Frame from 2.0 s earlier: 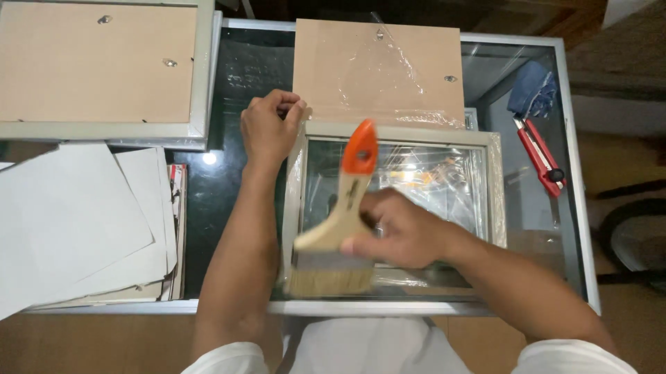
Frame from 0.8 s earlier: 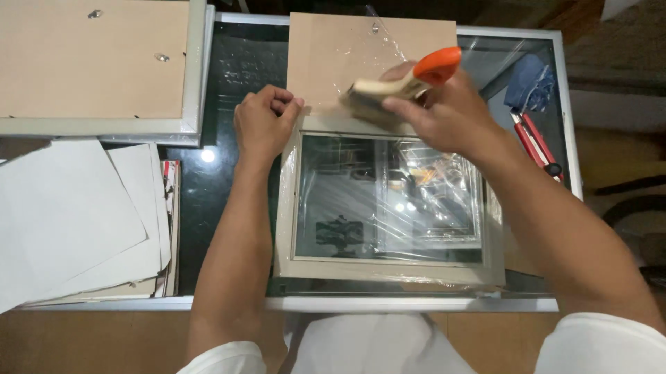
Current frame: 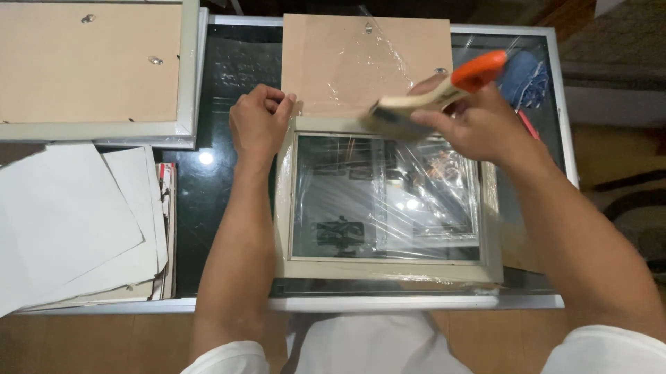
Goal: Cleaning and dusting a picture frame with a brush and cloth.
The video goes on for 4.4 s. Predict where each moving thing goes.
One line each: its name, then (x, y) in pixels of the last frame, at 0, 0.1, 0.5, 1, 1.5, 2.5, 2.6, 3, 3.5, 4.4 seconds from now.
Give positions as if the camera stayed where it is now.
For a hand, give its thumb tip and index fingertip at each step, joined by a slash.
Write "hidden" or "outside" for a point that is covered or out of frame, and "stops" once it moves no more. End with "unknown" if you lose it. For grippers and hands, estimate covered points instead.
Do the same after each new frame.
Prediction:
wide paintbrush with orange-tipped handle: (425, 101) (431, 96) (421, 296) (497, 94) (471, 248) (426, 217) (357, 222) (538, 216) (347, 196) (538, 233)
right hand: (415, 126)/(411, 106) (422, 112)/(420, 89) (433, 280)/(407, 275) (482, 112)/(483, 88) (483, 255)/(467, 248) (405, 234)/(408, 206) (351, 238)/(354, 209) (528, 226)/(517, 206) (352, 206)/(345, 183) (524, 113)/(556, 110)

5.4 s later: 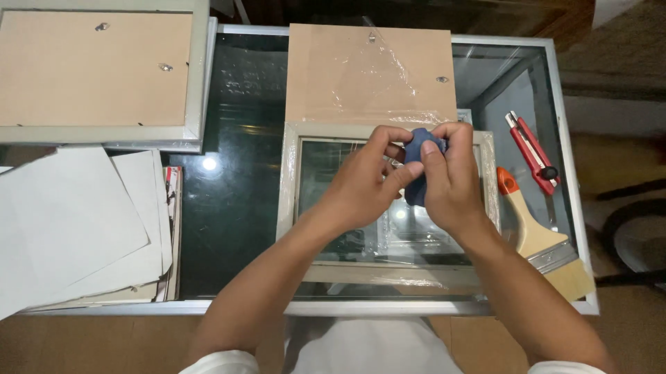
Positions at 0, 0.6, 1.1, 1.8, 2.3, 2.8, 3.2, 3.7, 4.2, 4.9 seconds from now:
blue denim cloth: (419, 163) (435, 168) (409, 185) (424, 197) (441, 173) (448, 165) (388, 149) (459, 176) (405, 162) (398, 161)
left hand: (419, 172)/(410, 138) (437, 192)/(418, 132) (413, 202)/(407, 144) (432, 215)/(425, 161) (392, 181)/(365, 111) (301, 122)/(293, 121) (303, 121)/(295, 122) (302, 121)/(297, 124) (291, 118)/(289, 122) (293, 122)/(290, 123)
right hand: (428, 144)/(430, 135) (452, 145)/(430, 128) (438, 170)/(399, 153) (458, 157)/(417, 169) (469, 143)/(441, 144) (437, 168)/(454, 156) (384, 159)/(396, 142) (446, 187)/(463, 167) (403, 178)/(404, 151) (398, 177)/(403, 156)

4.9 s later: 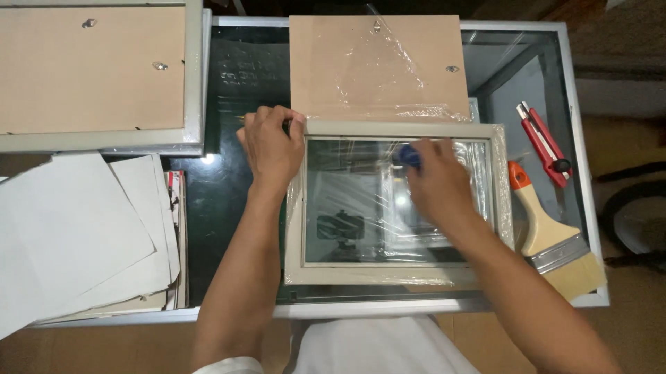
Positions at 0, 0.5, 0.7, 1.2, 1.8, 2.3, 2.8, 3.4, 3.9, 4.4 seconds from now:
blue denim cloth: (408, 157) (318, 156) (319, 194) (331, 180) (355, 202) (379, 157) (418, 148) (468, 150) (390, 240) (456, 220)
right hand: (408, 174)/(413, 152) (334, 170)/(329, 149) (332, 207)/(323, 187) (344, 195)/(335, 174) (366, 213)/(358, 192) (383, 173)/(376, 148) (419, 163)/(412, 138) (468, 167)/(467, 138) (407, 249)/(381, 237) (464, 233)/(440, 211)

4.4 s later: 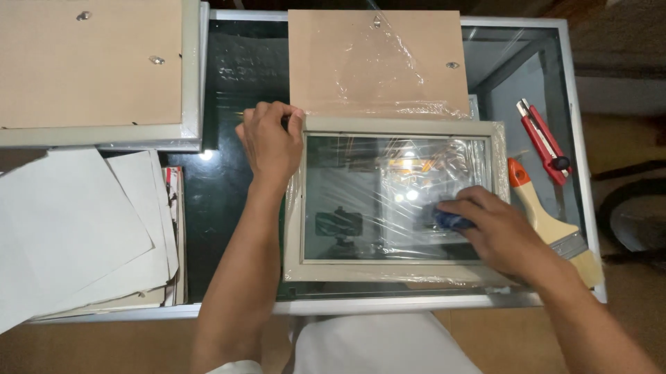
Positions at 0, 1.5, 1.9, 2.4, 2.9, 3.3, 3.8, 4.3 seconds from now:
blue denim cloth: (451, 218) (454, 146) (308, 140) (346, 207) (321, 159) (463, 155) (315, 154) (468, 199)
right hand: (458, 230)/(435, 209) (441, 161)/(458, 146) (316, 155)/(313, 137) (360, 225)/(347, 196) (331, 174)/(335, 152) (451, 160)/(464, 148) (326, 166)/(329, 146) (462, 213)/(469, 185)

